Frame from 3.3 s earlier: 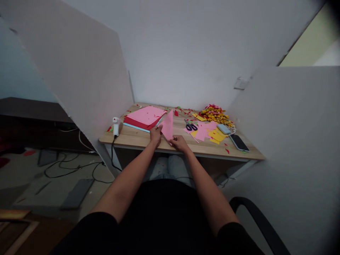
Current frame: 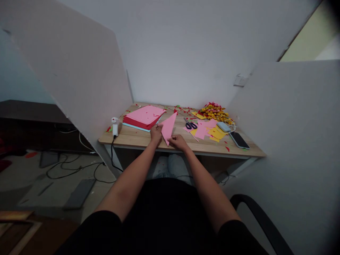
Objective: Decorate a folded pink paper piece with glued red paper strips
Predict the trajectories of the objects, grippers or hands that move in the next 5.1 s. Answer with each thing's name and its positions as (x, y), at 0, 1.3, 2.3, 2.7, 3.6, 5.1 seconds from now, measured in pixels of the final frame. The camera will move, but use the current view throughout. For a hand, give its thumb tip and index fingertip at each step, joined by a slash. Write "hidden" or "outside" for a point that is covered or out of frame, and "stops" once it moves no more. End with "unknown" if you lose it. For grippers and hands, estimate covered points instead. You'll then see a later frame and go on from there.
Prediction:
folded pink paper square: (168, 127) (180, 131) (178, 140) (179, 141) (179, 139) (166, 138)
left hand: (161, 123)/(160, 122) (170, 135)/(168, 137) (178, 150)/(181, 142) (176, 152)/(182, 143) (178, 152)/(182, 147) (166, 149)/(173, 142)
right hand: (166, 139)/(166, 139) (190, 127)/(187, 130) (183, 137)/(185, 139) (183, 135)/(186, 140) (180, 140)/(179, 133) (189, 152)/(186, 145)

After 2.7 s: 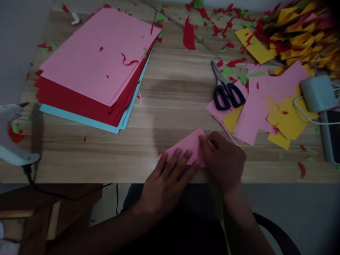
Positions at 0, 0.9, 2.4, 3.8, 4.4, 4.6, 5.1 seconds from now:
folded pink paper square: (190, 149) (193, 148) (162, 146) (187, 184) (187, 174) (186, 174) (192, 177)
left hand: (183, 178)/(198, 163) (187, 183)/(197, 167) (163, 176)/(178, 164) (179, 231)/(187, 196) (172, 185)/(180, 166) (170, 197)/(184, 172) (164, 174)/(177, 168)
right hand: (203, 136)/(207, 146) (195, 166)/(196, 146) (210, 177)/(207, 165) (212, 178)/(205, 179) (220, 194)/(207, 188) (220, 183)/(211, 175) (219, 177)/(208, 171)

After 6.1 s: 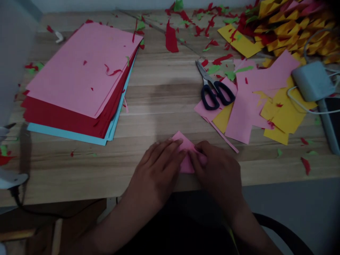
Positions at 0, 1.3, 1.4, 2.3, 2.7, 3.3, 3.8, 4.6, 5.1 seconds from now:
folded pink paper square: (184, 154) (177, 156) (178, 156) (178, 156) (176, 171) (194, 229) (185, 213) (168, 159) (173, 163)
left hand: (172, 167)/(183, 152) (182, 179)/(208, 170) (182, 181)/(208, 173) (158, 201)/(168, 181) (150, 193)/(159, 182) (195, 183)/(196, 188) (187, 171)/(171, 185) (167, 129)/(161, 124) (172, 151)/(175, 129)
right hand: (192, 150)/(195, 156) (220, 164)/(225, 158) (227, 168)/(234, 160) (201, 184)/(199, 167) (187, 193)/(190, 180) (205, 206)/(200, 213) (197, 169)/(192, 175) (204, 188)/(203, 195) (189, 153)/(174, 144)

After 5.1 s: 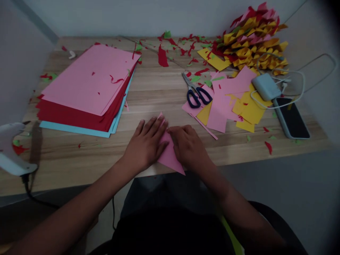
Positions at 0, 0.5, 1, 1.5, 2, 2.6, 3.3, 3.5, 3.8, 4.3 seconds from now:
folded pink paper square: (166, 150) (166, 149) (167, 149) (160, 139) (162, 141) (159, 138) (164, 135) (165, 124) (173, 120) (166, 136)
left hand: (165, 141)/(167, 123) (165, 139)/(166, 122) (165, 139)/(167, 121) (172, 157)/(171, 142) (171, 157)/(170, 144) (158, 145)/(143, 120) (159, 144)/(158, 127) (154, 138)/(138, 118) (153, 136)/(151, 126) (139, 131)/(140, 122)
right hand: (179, 141)/(167, 134) (184, 158)/(172, 155) (196, 186)/(183, 186) (176, 134)/(168, 130) (171, 120)/(162, 111) (167, 138)/(164, 128) (162, 133)/(164, 121) (179, 119)/(182, 109) (189, 116)/(191, 107) unknown

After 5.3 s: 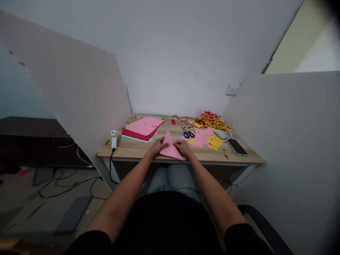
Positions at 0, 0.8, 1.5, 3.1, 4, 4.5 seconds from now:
folded pink paper square: (170, 148) (168, 153) (175, 152) (173, 161) (170, 147) (169, 148)
left hand: (169, 139)/(169, 139) (166, 138)/(167, 137) (171, 143)/(168, 147) (170, 149)/(165, 155) (167, 143)/(164, 141) (166, 143)/(163, 142)
right hand: (171, 142)/(170, 141) (168, 146)/(168, 145) (180, 152)/(180, 152) (197, 147)/(200, 154) (170, 152)/(171, 147) (165, 160)/(165, 157)

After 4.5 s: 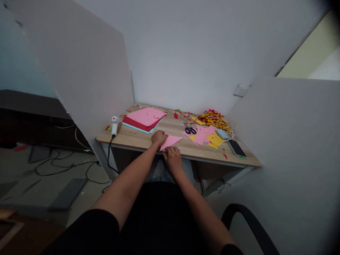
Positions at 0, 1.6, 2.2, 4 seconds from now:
left hand: (167, 136)/(164, 135) (164, 135)/(161, 133) (171, 140)/(170, 137) (172, 146)/(174, 140)
right hand: (164, 153)/(165, 150) (167, 139)/(170, 135) (172, 139)/(175, 134) (170, 139)/(172, 135)

